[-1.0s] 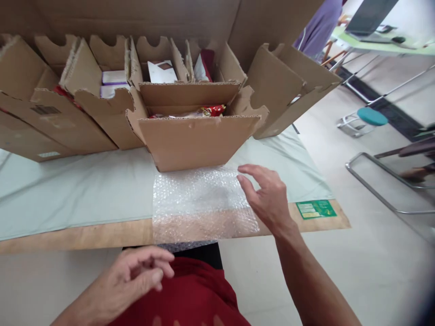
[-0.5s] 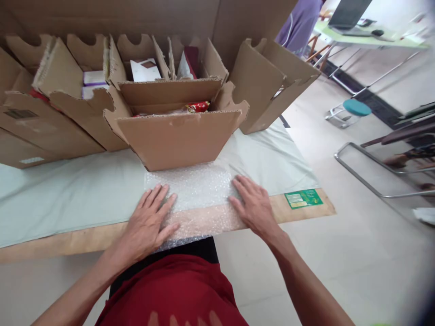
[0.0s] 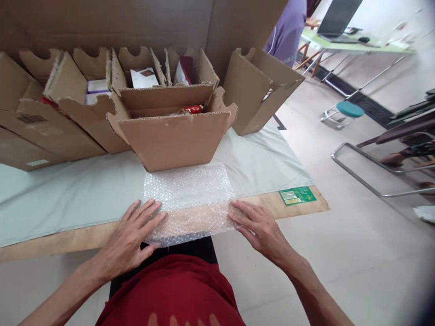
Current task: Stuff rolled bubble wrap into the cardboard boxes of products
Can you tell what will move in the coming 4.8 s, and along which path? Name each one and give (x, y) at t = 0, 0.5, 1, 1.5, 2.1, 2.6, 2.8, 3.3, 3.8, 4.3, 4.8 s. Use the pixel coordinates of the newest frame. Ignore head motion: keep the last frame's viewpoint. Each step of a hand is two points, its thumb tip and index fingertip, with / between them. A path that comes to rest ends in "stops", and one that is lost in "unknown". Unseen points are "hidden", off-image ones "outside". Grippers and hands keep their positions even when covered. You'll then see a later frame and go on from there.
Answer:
clear bubble wrap sheet: (189, 205) (197, 203) (197, 197) (194, 197) (201, 219) (225, 221) (230, 225) (233, 202) (231, 189) (229, 184) (227, 190)
left hand: (154, 235)/(166, 214) (151, 215)/(153, 216) (159, 199)/(155, 200) (154, 199)/(149, 184) (152, 203)/(150, 190) (194, 177)/(196, 175) (219, 185)/(234, 175) (202, 233)/(232, 223) (214, 203)/(217, 207) (211, 194)/(215, 177) (211, 210)/(220, 208)
right hand: (237, 220)/(226, 214) (250, 213)/(248, 207) (237, 196)/(239, 186) (230, 189)/(231, 181) (241, 223)/(237, 200) (250, 250)/(246, 230) (240, 250)/(241, 254) (240, 231)/(240, 232) (246, 226)/(261, 202) (238, 199)/(247, 182) (236, 207)/(229, 206)

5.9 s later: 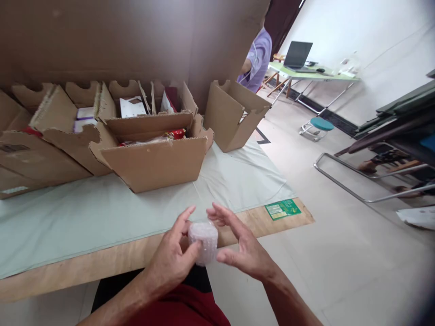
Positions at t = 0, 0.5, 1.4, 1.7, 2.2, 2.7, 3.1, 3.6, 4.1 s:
clear bubble wrap sheet: (203, 242) (254, 162) (183, 158) (184, 164) (186, 174) (189, 188) hidden hidden hidden
cardboard box with red and clear snack packs: (155, 154) (155, 154) (150, 145) (146, 144) (159, 155) (153, 181) (239, 166) (229, 149) (214, 126)
left hand: (196, 237)/(193, 205) (151, 159)/(159, 140) (152, 181)/(164, 169) (128, 185)/(106, 155) (143, 184)/(134, 171) (130, 216)/(115, 193) (203, 167)/(198, 148) (203, 193)/(205, 168) (200, 193)/(204, 169)
right hand: (209, 247)/(210, 209) (255, 166)/(264, 156) (194, 153)/(186, 161) (207, 132)/(196, 132) (193, 165)/(195, 159) (203, 203)/(207, 193) (245, 215)/(262, 198) (224, 181)/(247, 163) (220, 152)/(230, 143)

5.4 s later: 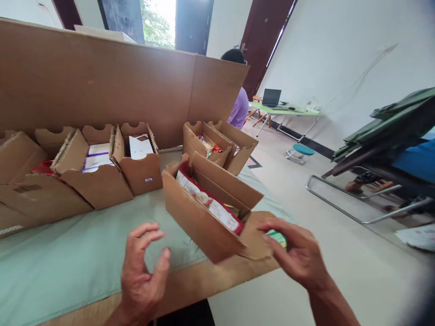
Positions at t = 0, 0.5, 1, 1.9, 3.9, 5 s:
cardboard box with red and white pouch: (212, 210) (231, 235) (168, 219) (205, 205) (215, 178) (215, 178)
clear bubble wrap sheet: hidden hidden hidden hidden outside (121, 249)
left hand: (166, 244)/(165, 231) (185, 273)/(177, 233) (141, 257)/(137, 246) (174, 240)/(164, 209) (65, 302)/(69, 302) outside/(48, 309)
right hand: (260, 229)/(256, 224) (255, 263)/(254, 239) (202, 223)/(201, 217) (226, 220)/(228, 209) unknown

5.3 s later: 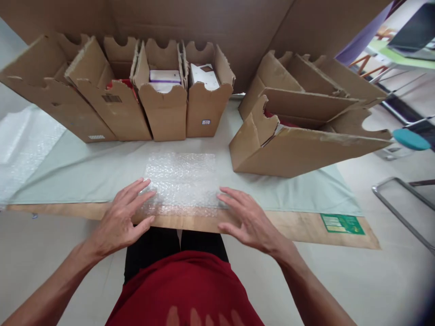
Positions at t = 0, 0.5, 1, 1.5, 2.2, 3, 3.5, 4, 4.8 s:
clear bubble wrap sheet: (181, 184) (187, 191) (192, 192) (190, 191) (206, 190) (197, 176) (197, 175) (199, 184) (213, 208)
left hand: (152, 214)/(159, 195) (153, 225)/(159, 198) (157, 192)/(156, 197) (157, 189)/(152, 191) (193, 193)/(202, 178) (190, 191)/(187, 175) (185, 200)/(193, 193) (186, 184)/(187, 176) (209, 205)/(198, 184)
right hand: (220, 217)/(215, 196) (225, 207)/(219, 212) (225, 191)/(228, 174) (221, 184)/(219, 175) (220, 209)/(215, 193) (207, 207)/(197, 196) (206, 197)/(197, 193) (210, 192)/(204, 186) (222, 226)/(218, 193)

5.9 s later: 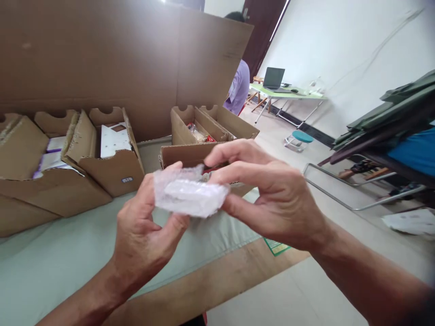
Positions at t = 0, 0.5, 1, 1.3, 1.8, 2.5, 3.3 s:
cardboard box with red and white pouch: (194, 161) (194, 161) (206, 181) (207, 179) (207, 181) (202, 188) (205, 183)
clear bubble wrap sheet: (189, 192) (258, 112) (200, 193) (212, 144) (192, 172) (190, 171) (198, 167)
left hand: (187, 198)/(187, 172) (198, 192)/(200, 171) (191, 220)/(204, 213) (191, 206)/(194, 195) (188, 197)/(187, 197) (187, 196)/(184, 194) unknown
right hand: (210, 180)/(214, 187) (254, 133)/(261, 133) (215, 186)/(216, 194) (221, 150)/(218, 154) (201, 166)/(194, 171) (196, 167)/(193, 169) (231, 200)/(233, 183)

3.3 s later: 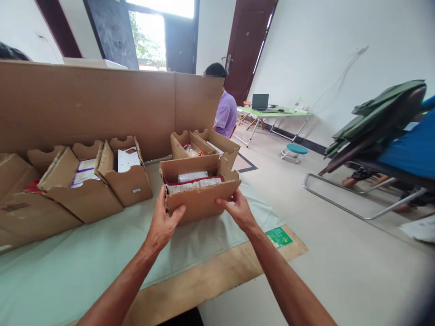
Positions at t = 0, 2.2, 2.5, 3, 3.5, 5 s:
cardboard box with red and white pouch: (198, 188) (151, 195) (148, 177) (151, 171) (141, 164) (141, 164)
clear bubble wrap sheet: (192, 177) (172, 183) (169, 169) (170, 164) (166, 157) (166, 157)
right hand: (218, 200)/(222, 188) (179, 237)/(200, 211) (173, 215)/(187, 191) (180, 211)/(181, 188) (179, 203)/(179, 185) (133, 176)/(128, 162)

